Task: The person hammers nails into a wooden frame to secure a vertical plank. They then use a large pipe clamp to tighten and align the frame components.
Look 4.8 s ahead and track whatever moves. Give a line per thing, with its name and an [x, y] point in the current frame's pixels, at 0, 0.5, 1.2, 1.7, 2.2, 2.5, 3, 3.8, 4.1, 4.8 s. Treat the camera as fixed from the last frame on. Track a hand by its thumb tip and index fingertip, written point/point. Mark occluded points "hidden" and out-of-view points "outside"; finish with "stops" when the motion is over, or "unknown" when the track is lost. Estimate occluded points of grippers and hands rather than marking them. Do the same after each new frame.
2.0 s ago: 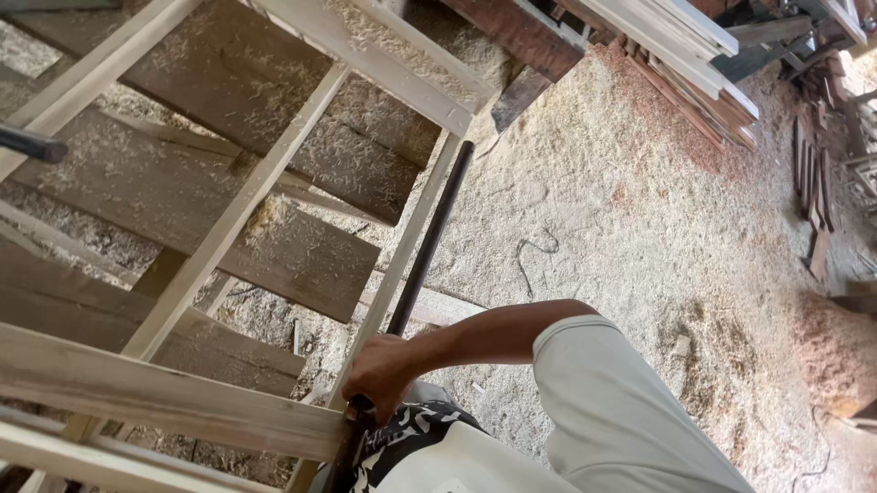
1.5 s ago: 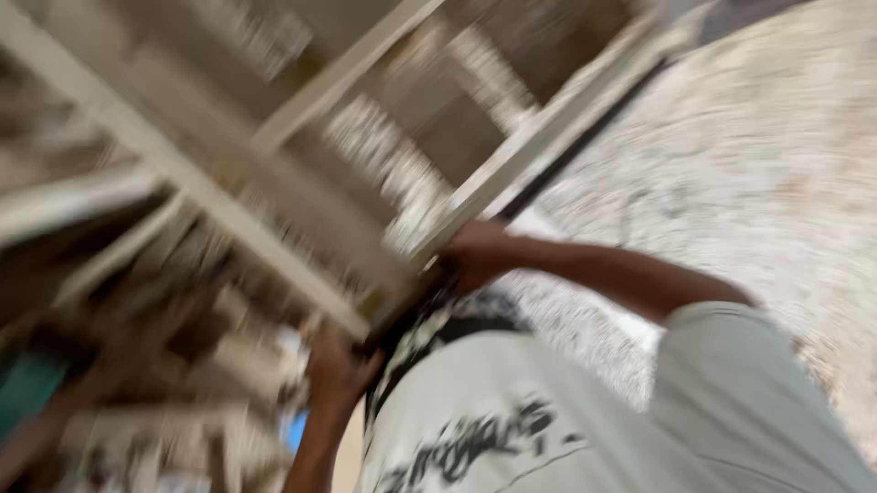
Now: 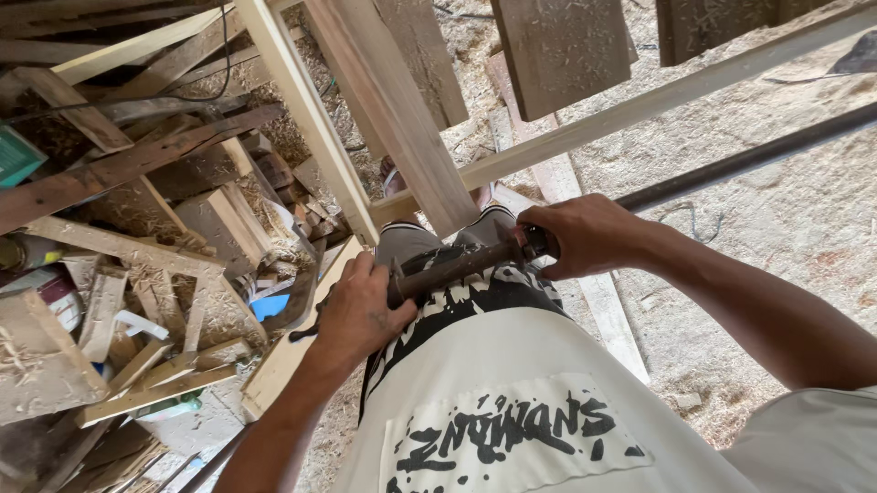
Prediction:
long dark pipe clamp with red jaws: [610, 212] [639, 238] [617, 257] [627, 259] [609, 248] [612, 242] [580, 230] [585, 221] [582, 197] [599, 218]
left hand: [414, 311]/[385, 279] [427, 343]/[396, 318] [395, 385]/[374, 307] [406, 376]/[367, 345] [368, 359]/[354, 350] [360, 340]/[341, 334] [351, 315]/[332, 300] [362, 306]/[349, 290] [361, 293]/[351, 269] [365, 307]/[356, 293]
right hand: [541, 273]/[533, 241] [570, 281]/[552, 250] [566, 273]/[550, 243] [570, 313]/[539, 257] [555, 280]/[543, 246] [557, 270]/[542, 234] [543, 258]/[532, 225] [540, 252]/[522, 221] [542, 235]/[525, 217] [552, 250]/[523, 210]

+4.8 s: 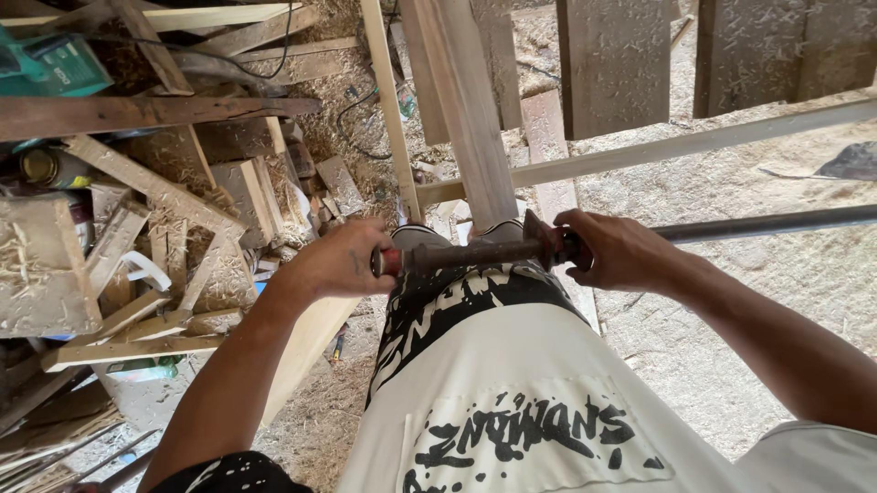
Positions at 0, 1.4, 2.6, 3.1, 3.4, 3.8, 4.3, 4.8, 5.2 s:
long dark pipe clamp with red jaws: [630, 238] [628, 192] [615, 192] [603, 189] [598, 196] [595, 201] [605, 199] [590, 201] [589, 198]
left hand: [389, 289]/[382, 275] [377, 249]/[387, 220] [368, 268]/[373, 240] [387, 189]/[371, 217] [415, 168]/[392, 203] [420, 172]/[390, 200] [426, 178]/[409, 190] [298, 203]/[302, 224] [322, 268]/[329, 282]
right hand: [576, 267]/[553, 226] [580, 231]/[561, 213] [544, 236]/[545, 211] [543, 229]/[542, 210] [537, 234]/[539, 215] [533, 239]/[534, 214] [535, 228]/[538, 208] [529, 227]/[530, 205] [529, 225]/[527, 195]

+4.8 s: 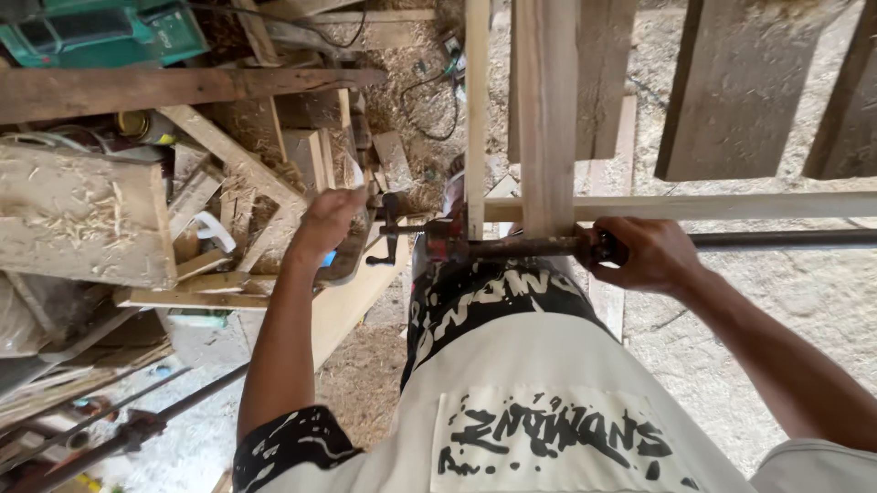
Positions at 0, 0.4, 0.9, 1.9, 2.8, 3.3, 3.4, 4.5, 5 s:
long dark pipe clamp with red jaws: [658, 244] [658, 241] [664, 240] [656, 234] [652, 237] [654, 235] [651, 237] [643, 229] [642, 229]
left hand: [365, 193]/[364, 210] [379, 259]/[382, 271] [380, 179]/[393, 203] [382, 176]/[391, 198] [365, 184]/[369, 210] [389, 209]/[388, 230] [387, 190]/[387, 211] [375, 230]/[376, 260] [382, 175]/[371, 208]
right hand: [587, 255]/[593, 233] [588, 252]/[592, 222] [590, 255]/[588, 209] [586, 248]/[584, 206] [576, 253]/[578, 207] [577, 253]/[582, 194] [574, 251]/[579, 195] [568, 242]/[570, 194] [567, 241]/[573, 189]

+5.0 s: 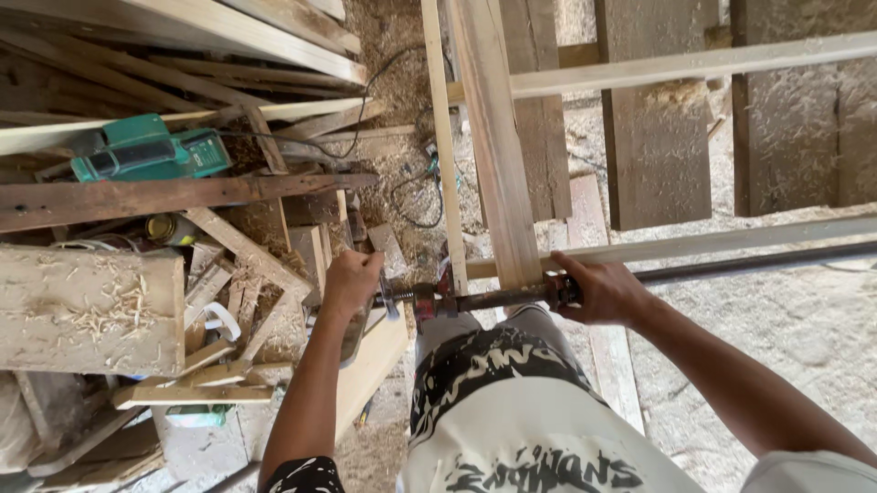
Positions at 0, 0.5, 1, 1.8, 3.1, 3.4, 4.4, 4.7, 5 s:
long dark pipe clamp with red jaws: [617, 281] [614, 279] [609, 280] [608, 277] [603, 284] [603, 284] [600, 286] [595, 289] [601, 285]
left hand: [379, 257]/[370, 287] [374, 281]/[390, 303] [377, 247]/[374, 281] [373, 257]/[371, 289] [359, 315]/[366, 349] [355, 313]/[366, 348] [387, 335]/[385, 318] [397, 328]/[383, 315] [363, 327]/[355, 346]
right hand: [554, 301]/[550, 253] [552, 306]/[546, 251] [549, 306]/[545, 251] [551, 307]/[547, 252] [545, 313]/[539, 256] [546, 314]/[542, 262] [534, 315]/[523, 269] [539, 323]/[530, 275] [537, 313]/[525, 267]

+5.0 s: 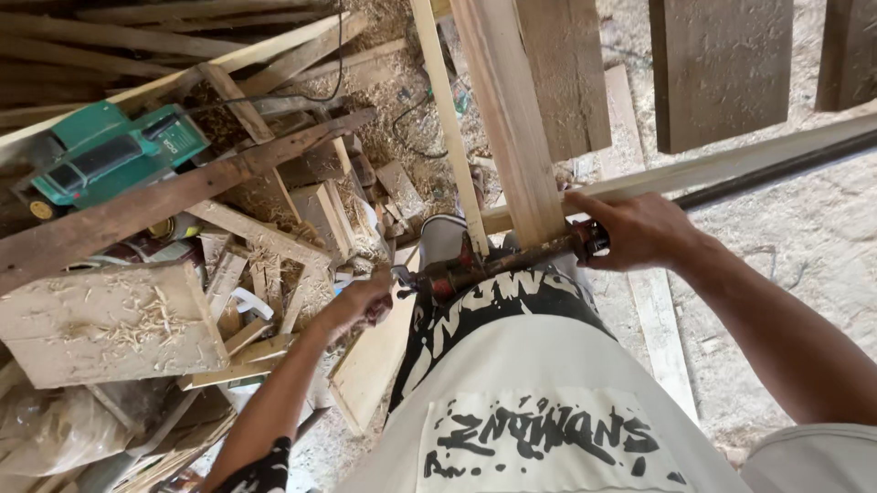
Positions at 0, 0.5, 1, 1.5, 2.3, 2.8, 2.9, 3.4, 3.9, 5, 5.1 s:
long dark pipe clamp with red jaws: [650, 215] [640, 225] [638, 231] [643, 224] [644, 215] [643, 222] [641, 226] [642, 226] [640, 225] [637, 217] [636, 218]
left hand: [393, 288]/[388, 304] [400, 278]/[406, 287] [401, 280]/[376, 265] [395, 229]/[397, 287] [416, 261]/[403, 246] [391, 255]/[408, 288] [394, 256]/[408, 277] [411, 271]/[380, 269] [370, 232]/[405, 287] [395, 270]/[388, 256] [377, 250]/[380, 272]
right hand: [577, 255]/[560, 207] [574, 265]/[557, 206] [567, 273]/[559, 205] [569, 261]/[558, 201] [575, 254]/[566, 189] [573, 259]/[563, 195] [570, 261]/[563, 198] [568, 263]/[562, 199] [570, 260]/[561, 200] stops

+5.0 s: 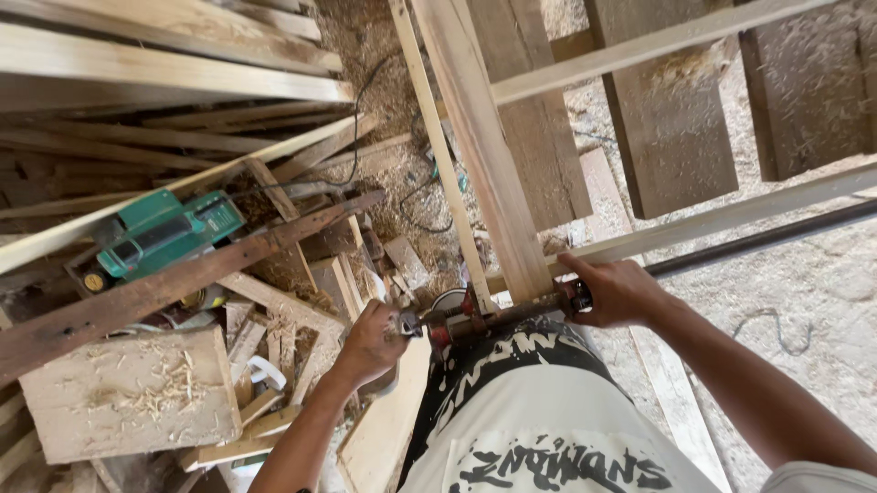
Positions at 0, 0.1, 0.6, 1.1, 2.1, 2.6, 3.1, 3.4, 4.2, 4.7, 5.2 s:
long dark pipe clamp with red jaws: [628, 278] [627, 279] [624, 288] [627, 286] [622, 278] [618, 277] [621, 268] [615, 267] [612, 249] [633, 246] [693, 256]
left hand: [408, 335]/[401, 323] [391, 317]/[393, 339] [415, 328]/[416, 337] [421, 344]/[415, 320] [425, 334]/[409, 305] [409, 310]/[415, 310] [410, 303]/[426, 316] [388, 338]/[385, 327] [408, 324]/[420, 362] [448, 360]/[445, 390] [437, 408]/[440, 434]
right hand: [568, 319]/[555, 262] [568, 316]/[555, 261] [568, 320]/[555, 266] [570, 324]/[559, 271] [568, 320]/[552, 261] [565, 319]/[549, 255] [565, 308]/[547, 256] [564, 307]/[548, 250] [573, 312]/[548, 250] [601, 305]/[593, 280] [632, 313]/[619, 285]

